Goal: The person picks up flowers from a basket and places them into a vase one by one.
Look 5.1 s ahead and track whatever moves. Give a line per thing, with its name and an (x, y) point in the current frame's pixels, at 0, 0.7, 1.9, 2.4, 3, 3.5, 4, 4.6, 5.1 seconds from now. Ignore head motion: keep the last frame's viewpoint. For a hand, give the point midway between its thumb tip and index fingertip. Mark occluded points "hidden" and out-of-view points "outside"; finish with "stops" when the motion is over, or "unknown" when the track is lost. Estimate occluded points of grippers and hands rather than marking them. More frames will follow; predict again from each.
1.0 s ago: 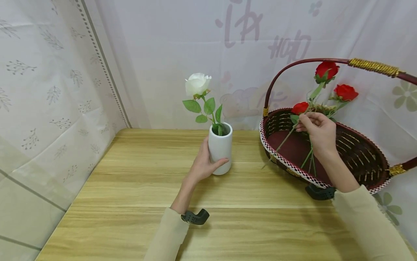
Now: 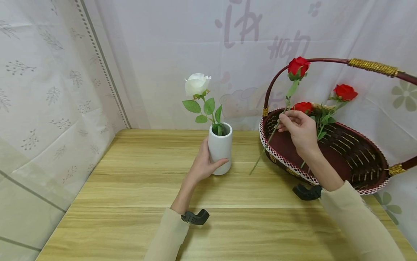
small dark red rose: (286, 109) (272, 99) (277, 69) (274, 67) (260, 75) (252, 81) (243, 85) (233, 91) (225, 97)
right hand: (276, 116) (264, 103) (267, 74) (265, 71) (251, 81) (243, 87) (235, 93) (226, 102) (220, 110)

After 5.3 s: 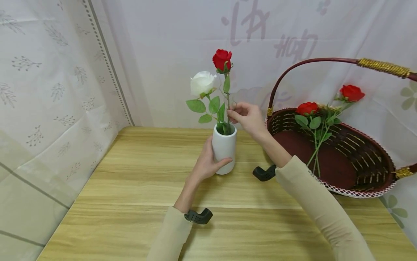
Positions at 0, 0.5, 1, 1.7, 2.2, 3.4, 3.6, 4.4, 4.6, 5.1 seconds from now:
right hand: (223, 111) (221, 115) (221, 118) (223, 117) (232, 116) (258, 124) (262, 123) (286, 118) (293, 116) (305, 113)

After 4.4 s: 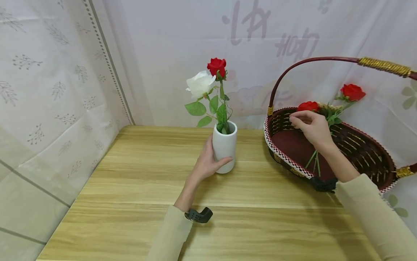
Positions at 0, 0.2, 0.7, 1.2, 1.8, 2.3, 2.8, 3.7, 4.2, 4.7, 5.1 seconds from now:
large bright red rose: (330, 123) (330, 123) (330, 123) (330, 123) (330, 123) (330, 123) (330, 123) (327, 126) (331, 126) (335, 122) (337, 117)
right hand: (287, 117) (294, 115) (306, 112) (319, 112) (329, 117) (331, 124) (328, 127) (325, 131) (327, 130) (330, 126) (331, 119)

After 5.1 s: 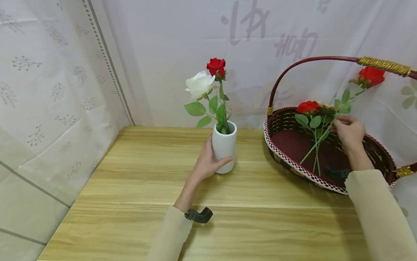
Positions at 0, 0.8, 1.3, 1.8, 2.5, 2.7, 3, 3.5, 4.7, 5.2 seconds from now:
large bright red rose: (336, 117) (334, 107) (326, 104) (317, 106) (304, 113) (299, 115) (294, 115) (288, 118) (273, 113) (281, 92)
right hand: (331, 119) (330, 108) (320, 106) (310, 112) (294, 120) (291, 121) (286, 124) (278, 128) (266, 122) (272, 100)

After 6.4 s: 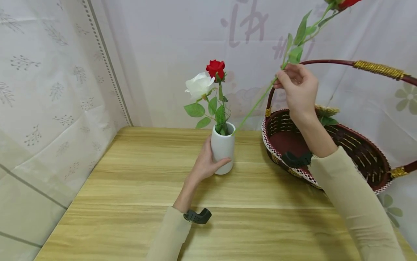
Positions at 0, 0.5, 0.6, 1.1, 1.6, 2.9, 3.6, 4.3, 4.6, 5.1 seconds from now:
large bright red rose: (287, 62) (278, 66) (273, 70) (262, 77) (255, 84) (246, 89) (240, 94) (237, 95) (234, 96) (232, 98)
right hand: (276, 69) (268, 69) (264, 72) (253, 80) (246, 89) (236, 104) (230, 112) (227, 115) (225, 117) (223, 120)

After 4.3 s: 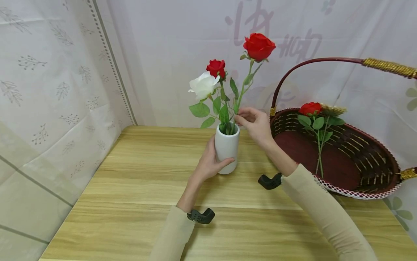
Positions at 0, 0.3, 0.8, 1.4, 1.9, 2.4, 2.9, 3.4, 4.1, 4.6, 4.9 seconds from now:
right hand: (231, 114) (229, 117) (228, 119) (228, 121) (228, 121) (230, 122) (234, 125) (242, 130) (259, 128) (277, 125) (285, 121)

